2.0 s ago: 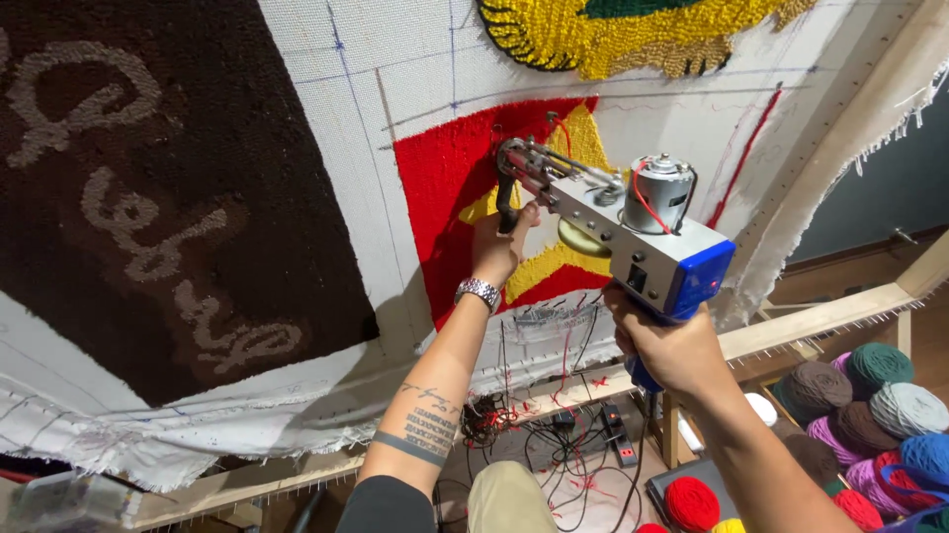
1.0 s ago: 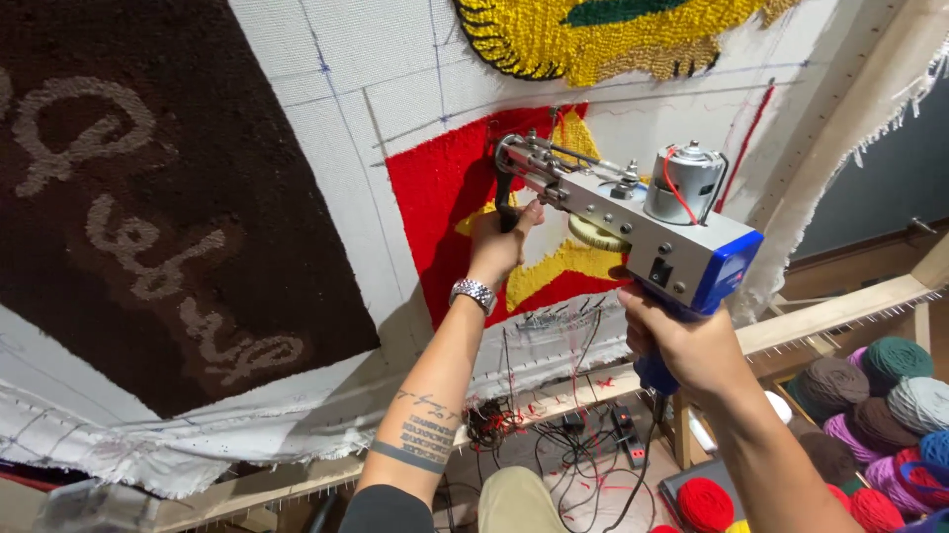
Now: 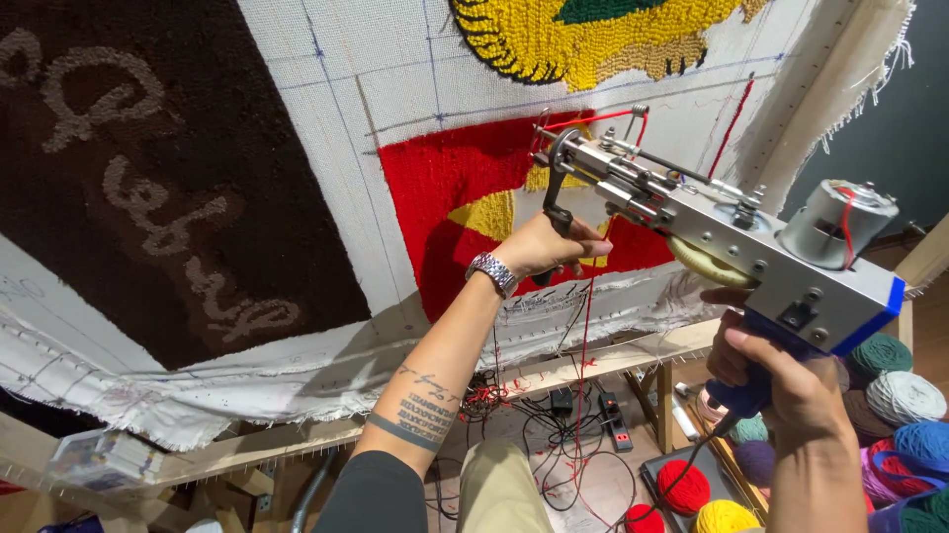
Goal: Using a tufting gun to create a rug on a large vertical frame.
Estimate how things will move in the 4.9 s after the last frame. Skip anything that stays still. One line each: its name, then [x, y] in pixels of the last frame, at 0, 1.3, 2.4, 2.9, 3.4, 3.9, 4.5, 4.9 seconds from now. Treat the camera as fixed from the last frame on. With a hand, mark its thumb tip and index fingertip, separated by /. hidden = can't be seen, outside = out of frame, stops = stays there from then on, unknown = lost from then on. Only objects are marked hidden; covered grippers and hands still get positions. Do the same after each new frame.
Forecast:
silver and blue tufting gun: [730, 249] [730, 298] [729, 321] [727, 334] [737, 343] [723, 366] [781, 401] [783, 411]
left hand: [602, 252]/[601, 248] [499, 149]/[498, 143] [513, 201]/[502, 187] [549, 248]/[545, 251] [555, 259]/[548, 282] [621, 352]/[611, 345] [646, 388]/[658, 385] [647, 395]/[658, 398]
right hand: [735, 338]/[712, 300] [738, 386]/[740, 362] [735, 407]/[733, 395] [739, 421]/[740, 405] [748, 430]/[750, 405] [762, 450]/[755, 441] [815, 474]/[775, 461] [815, 490]/[785, 469]

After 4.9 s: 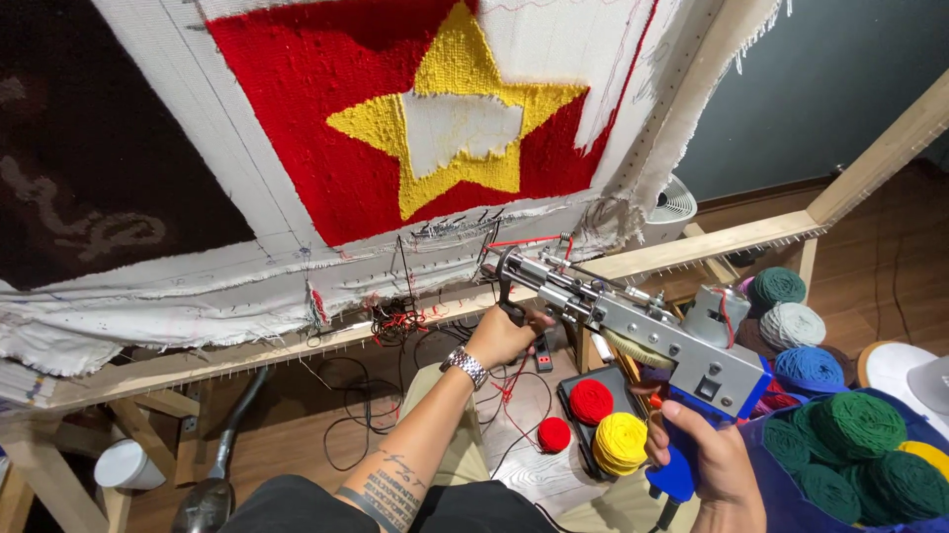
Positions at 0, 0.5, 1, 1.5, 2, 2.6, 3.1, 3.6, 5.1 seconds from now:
silver and blue tufting gun: [657, 338] [617, 317] [620, 308] [664, 129] [656, 111] [635, 94] [613, 64] [607, 66] [597, 77]
left hand: [540, 327]/[550, 329] [514, 310]/[518, 304] [511, 295]/[513, 280] [542, 119]/[541, 134] [512, 107]/[482, 110] [435, 18]/outside [434, 16]/outside [436, 17]/outside [438, 25]/outside
right hand: [670, 408]/[650, 391] [657, 390]/[652, 369] [620, 369]/[621, 385] [657, 227]/[656, 206] [638, 208]/[648, 187] [623, 195]/[624, 173] [604, 167]/[603, 148] [597, 167]/[600, 148] [592, 178]/[596, 154]

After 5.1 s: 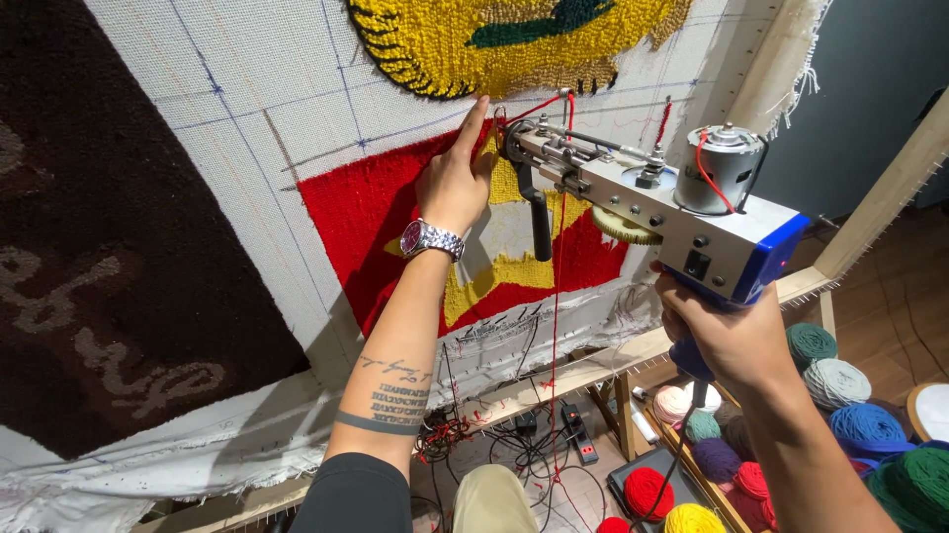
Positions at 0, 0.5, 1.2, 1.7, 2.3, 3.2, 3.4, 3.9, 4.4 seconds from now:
silver and blue tufting gun: [655, 207] [646, 205] [613, 196] [587, 219] [591, 203] [672, 202] [702, 214] [754, 236] [709, 224]
left hand: [480, 161]/[482, 96] [481, 161]/[481, 96] [502, 194]/[495, 173] [486, 210]/[479, 230] [486, 198]/[476, 212] [565, 211]/[580, 198] [582, 232]/[591, 238] [609, 252]/[605, 256] [594, 242]/[594, 243]
right hand: [667, 293]/[664, 270] [657, 290]/[653, 270] [629, 281]/[634, 299] [573, 299]/[598, 289] [577, 279]/[588, 297] [682, 297]/[668, 269] [723, 318]/[717, 273] [779, 355]/[770, 307] [739, 333]/[736, 298]

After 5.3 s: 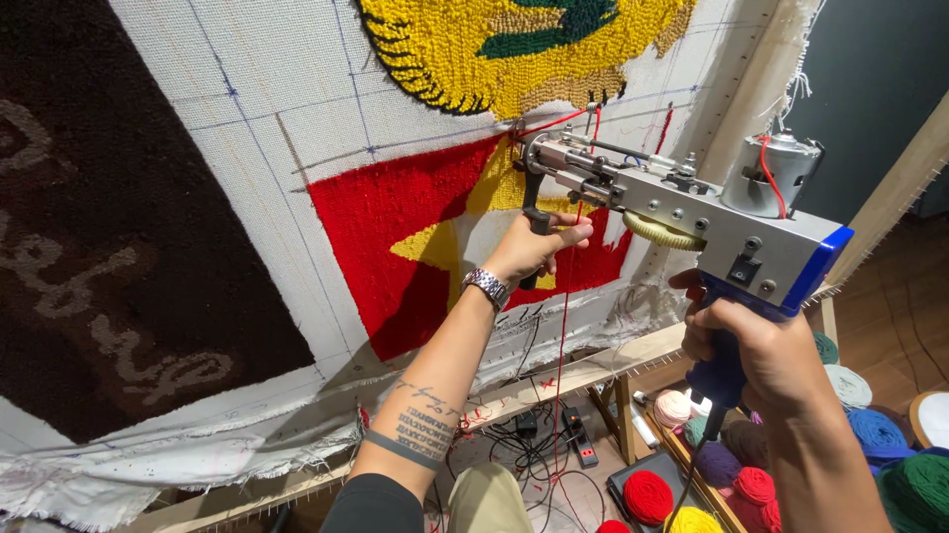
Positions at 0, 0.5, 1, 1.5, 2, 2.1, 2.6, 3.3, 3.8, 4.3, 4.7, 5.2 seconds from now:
silver and blue tufting gun: [690, 216] [700, 220] [698, 221] [646, 192] [617, 192] [603, 194] [599, 197] [613, 188] [677, 188] [756, 222] [706, 220] [684, 206]
left hand: [586, 230]/[583, 231] [585, 235]/[584, 231] [582, 235]/[582, 231] [557, 212]/[557, 212] [545, 194]/[538, 193] [540, 196]/[536, 191] [531, 192]/[522, 192] [542, 182]/[531, 181] [565, 214]/[573, 216] [615, 242]/[613, 241] [596, 237]/[595, 235] [586, 234]/[585, 228]
right hand: [706, 320]/[696, 292] [721, 324]/[707, 294] [714, 323]/[696, 292] [660, 287]/[647, 266] [608, 272]/[622, 286] [604, 272]/[608, 285] [595, 269]/[599, 282] [611, 265]/[622, 277] [684, 287]/[667, 257] [779, 342]/[776, 321] [726, 326]/[707, 302] [703, 312]/[676, 287]

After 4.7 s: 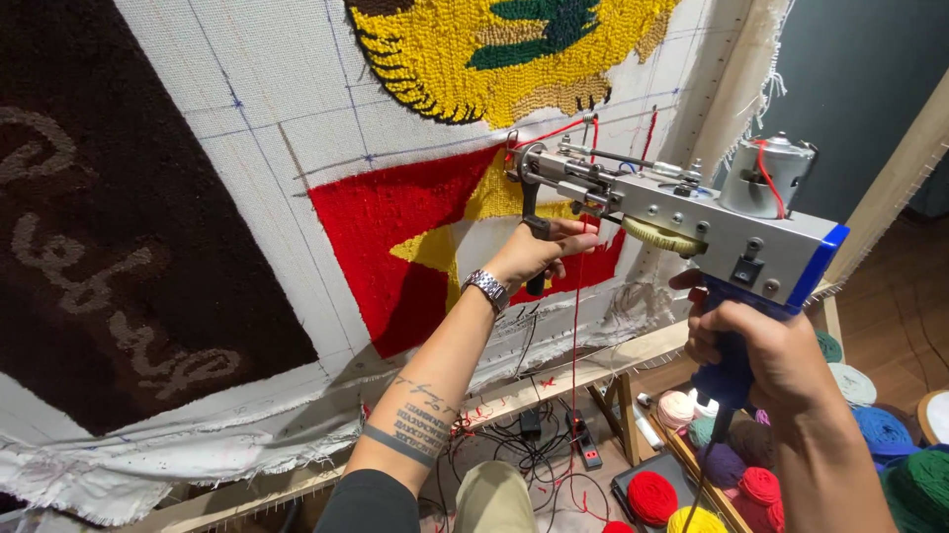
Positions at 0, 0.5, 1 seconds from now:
silver and blue tufting gun: [691, 222] [670, 209] [683, 220]
left hand: [588, 240]/[589, 239] [579, 237]/[579, 233] [556, 235]/[547, 249]
right hand: [710, 322]/[692, 299] [687, 309]/[663, 285] [696, 313]/[673, 285]

